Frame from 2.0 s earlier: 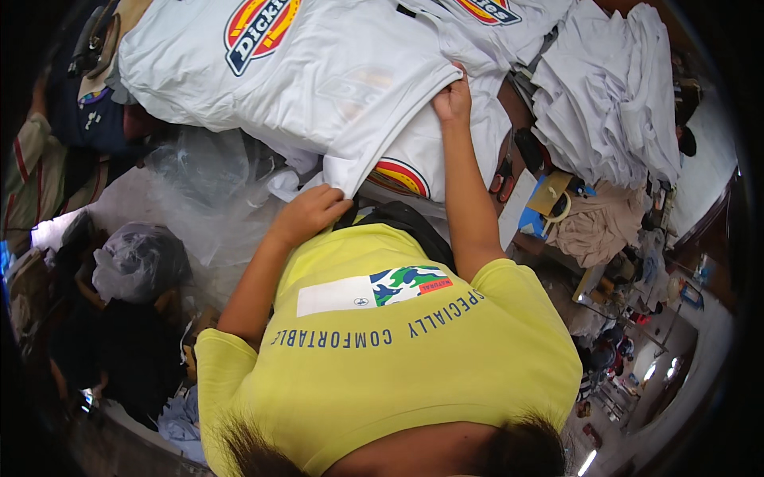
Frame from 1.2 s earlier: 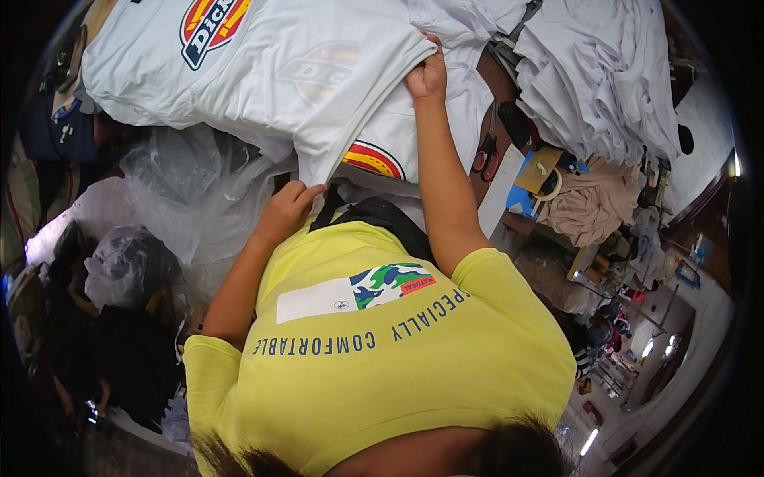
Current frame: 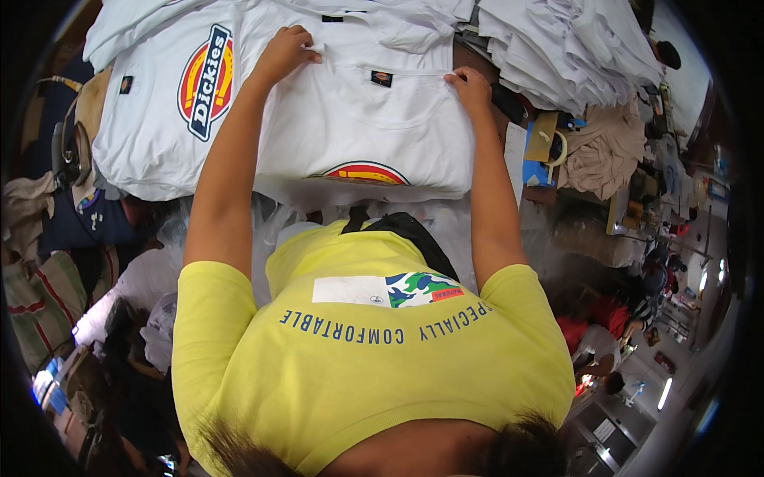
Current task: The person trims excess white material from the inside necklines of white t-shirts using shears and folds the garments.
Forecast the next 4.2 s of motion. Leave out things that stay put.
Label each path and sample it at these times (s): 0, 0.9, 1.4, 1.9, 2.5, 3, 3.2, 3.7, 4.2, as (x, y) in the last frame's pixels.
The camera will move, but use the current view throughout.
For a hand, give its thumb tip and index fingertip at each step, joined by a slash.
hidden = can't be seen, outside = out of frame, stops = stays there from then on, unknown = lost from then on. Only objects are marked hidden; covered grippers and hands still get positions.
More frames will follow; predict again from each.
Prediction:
white Dickies sleeveless shirt: (368, 131) (351, 128) (353, 135) (353, 138) (345, 152) (348, 137) (348, 137) (348, 137) (341, 132)
left hand: (317, 57)/(309, 44) (274, 51)/(266, 45) (246, 196)/(238, 185) (235, 201)/(230, 202) (212, 205)/(205, 209) (268, 179)/(269, 162) (300, 138)/(297, 111) (287, 61)/(284, 45) (279, 56)/(258, 56)
right hand: (446, 78)/(454, 73) (424, 57)/(434, 52) (460, 205)/(462, 195) (448, 199)/(453, 191) (463, 212)/(468, 208) (422, 189)/(426, 173) (386, 154)/(391, 127) (415, 83)/(425, 62) (417, 74)/(429, 62)

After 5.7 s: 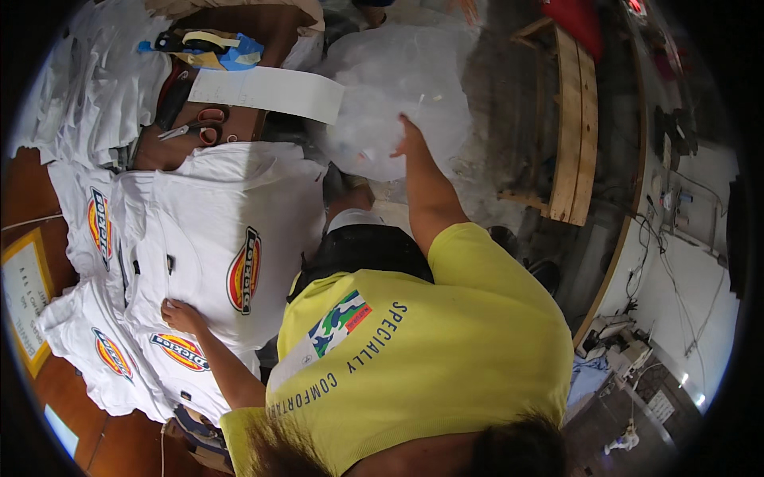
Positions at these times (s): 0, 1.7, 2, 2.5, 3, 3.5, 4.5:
white Dickies sleeveless shirt: (227, 250) (241, 225) (232, 220) (234, 240) (236, 233) (233, 236) (213, 247)
left hand: (170, 297)/(164, 298) (155, 161)/(151, 165) (138, 163)/(137, 166) (169, 257)/(166, 251) (189, 265)/(183, 258) (186, 266)/(174, 254) (165, 294)/(167, 302)
right hand: (407, 112)/(405, 126) (304, 163)/(305, 153) (298, 156)/(300, 146) (306, 166)/(303, 160) (310, 166)/(306, 164) (307, 161)/(303, 158) (159, 182)/(153, 171)

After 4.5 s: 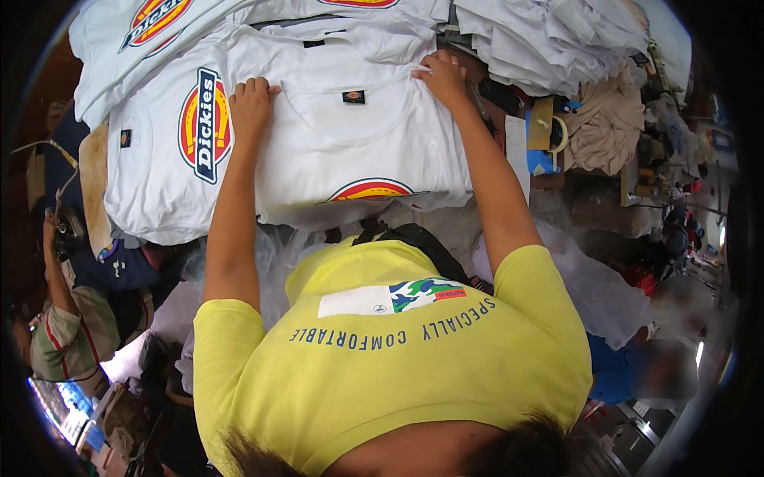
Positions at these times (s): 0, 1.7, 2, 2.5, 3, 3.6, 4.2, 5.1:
white Dickies sleeveless shirt: (361, 149) (404, 202) (446, 253) (391, 123) (691, 112) (362, 195) (345, 203) (378, 354)
left hand: (275, 86)/(262, 89) (167, 145)/(184, 116) (44, 145)/(60, 95) unknown
right hand: (416, 71)/(424, 61) (568, 178)/(565, 165) (686, 290)/(694, 288) unknown

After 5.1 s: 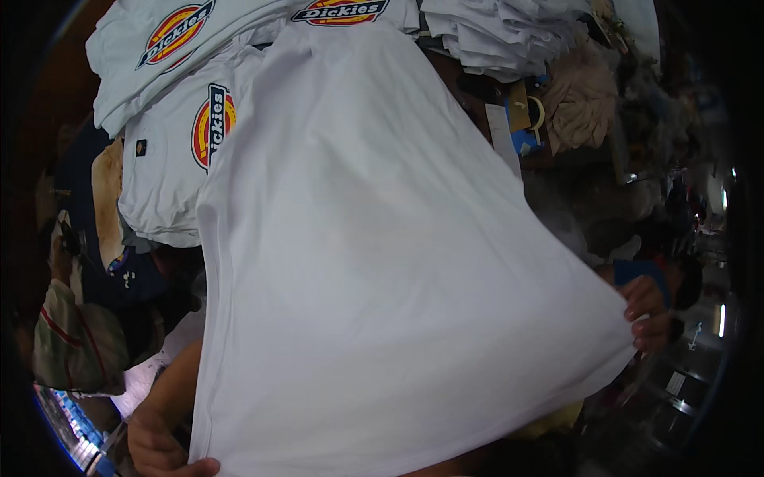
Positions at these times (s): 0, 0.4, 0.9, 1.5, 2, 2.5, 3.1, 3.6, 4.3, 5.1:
white Dickies sleeveless shirt: (376, 262) (342, 123) (339, 126) (304, 152) (310, 154) (275, 94) (335, 157) (332, 150) (330, 146) (325, 146)
left hand: outside (208, 98)/(224, 86) (180, 181)/(193, 179) (85, 124)/(79, 100) (140, 203)/(148, 186) (56, 112)/(69, 90) (243, 265)/(241, 258) (282, 198)/(282, 179) (246, 101)/(239, 91) (225, 106)/(212, 105)
right hand: (633, 347)/(638, 343) (511, 31)/(473, 28) (493, 145)/(487, 145) (497, 32)/(482, 13) (476, 86)/(465, 83) outside (470, 184)/(475, 174) (380, 169)/(375, 146) (378, 63)/(386, 48) (381, 51)/(384, 46)

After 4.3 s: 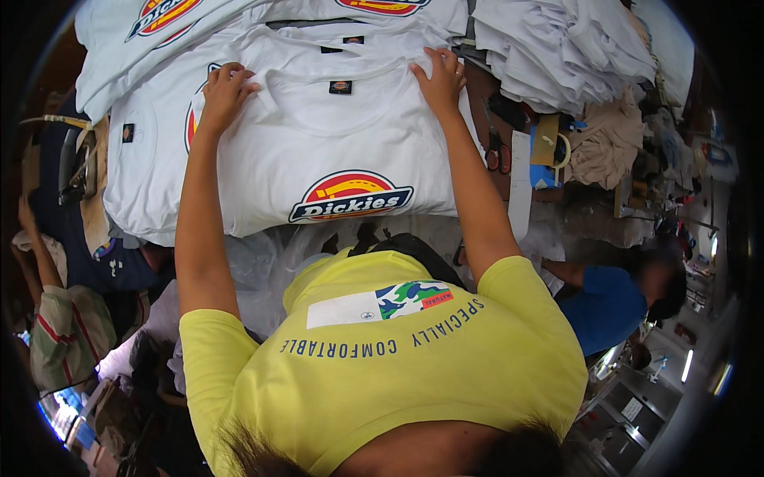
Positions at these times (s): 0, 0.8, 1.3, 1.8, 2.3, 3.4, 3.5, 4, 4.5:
white Dickies sleeveless shirt: (344, 149) (339, 150) (339, 155) (344, 165) (345, 160) (343, 154) stops
left hand: (256, 85)/(249, 70) (231, 89)/(216, 85) (231, 234)/(230, 229) (215, 249)/(211, 256) (252, 215)/(247, 203) (251, 96)/(234, 99) (252, 95)/(234, 98) (253, 98)/(239, 91) (253, 87)/(247, 80)
right hand: (412, 66)/(426, 51) (421, 55)/(424, 49) (472, 195)/(475, 189) (480, 197)/(484, 196) (433, 184)/(432, 168) (432, 78)/(434, 73) (433, 70)/(438, 62) (403, 88)/(412, 71) (398, 64)/(408, 51)

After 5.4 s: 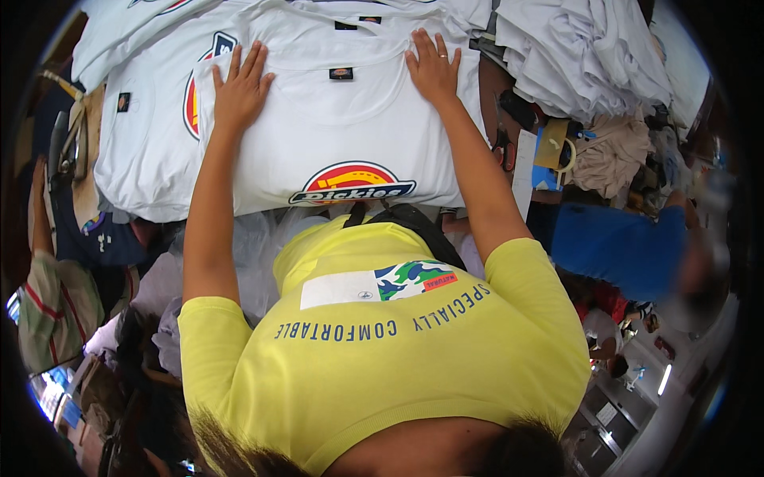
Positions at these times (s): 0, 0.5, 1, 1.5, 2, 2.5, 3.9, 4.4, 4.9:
left hand: (271, 73)/(264, 46) (222, 202)/(205, 199) (235, 210)/(233, 202) (224, 185)/(212, 179) (224, 109)/(226, 105) (238, 112)/(225, 87) (239, 116)/(241, 91) (244, 116)/(235, 84) (255, 132)/(240, 87)
right hand: (406, 54)/(416, 33) (481, 167)/(487, 163) (469, 194)/(474, 193) (469, 192)/(468, 186) (470, 194)/(470, 188) (481, 200)/(485, 194) (561, 182)/(558, 179) (552, 188)/(552, 188) (319, 129)/(307, 100)

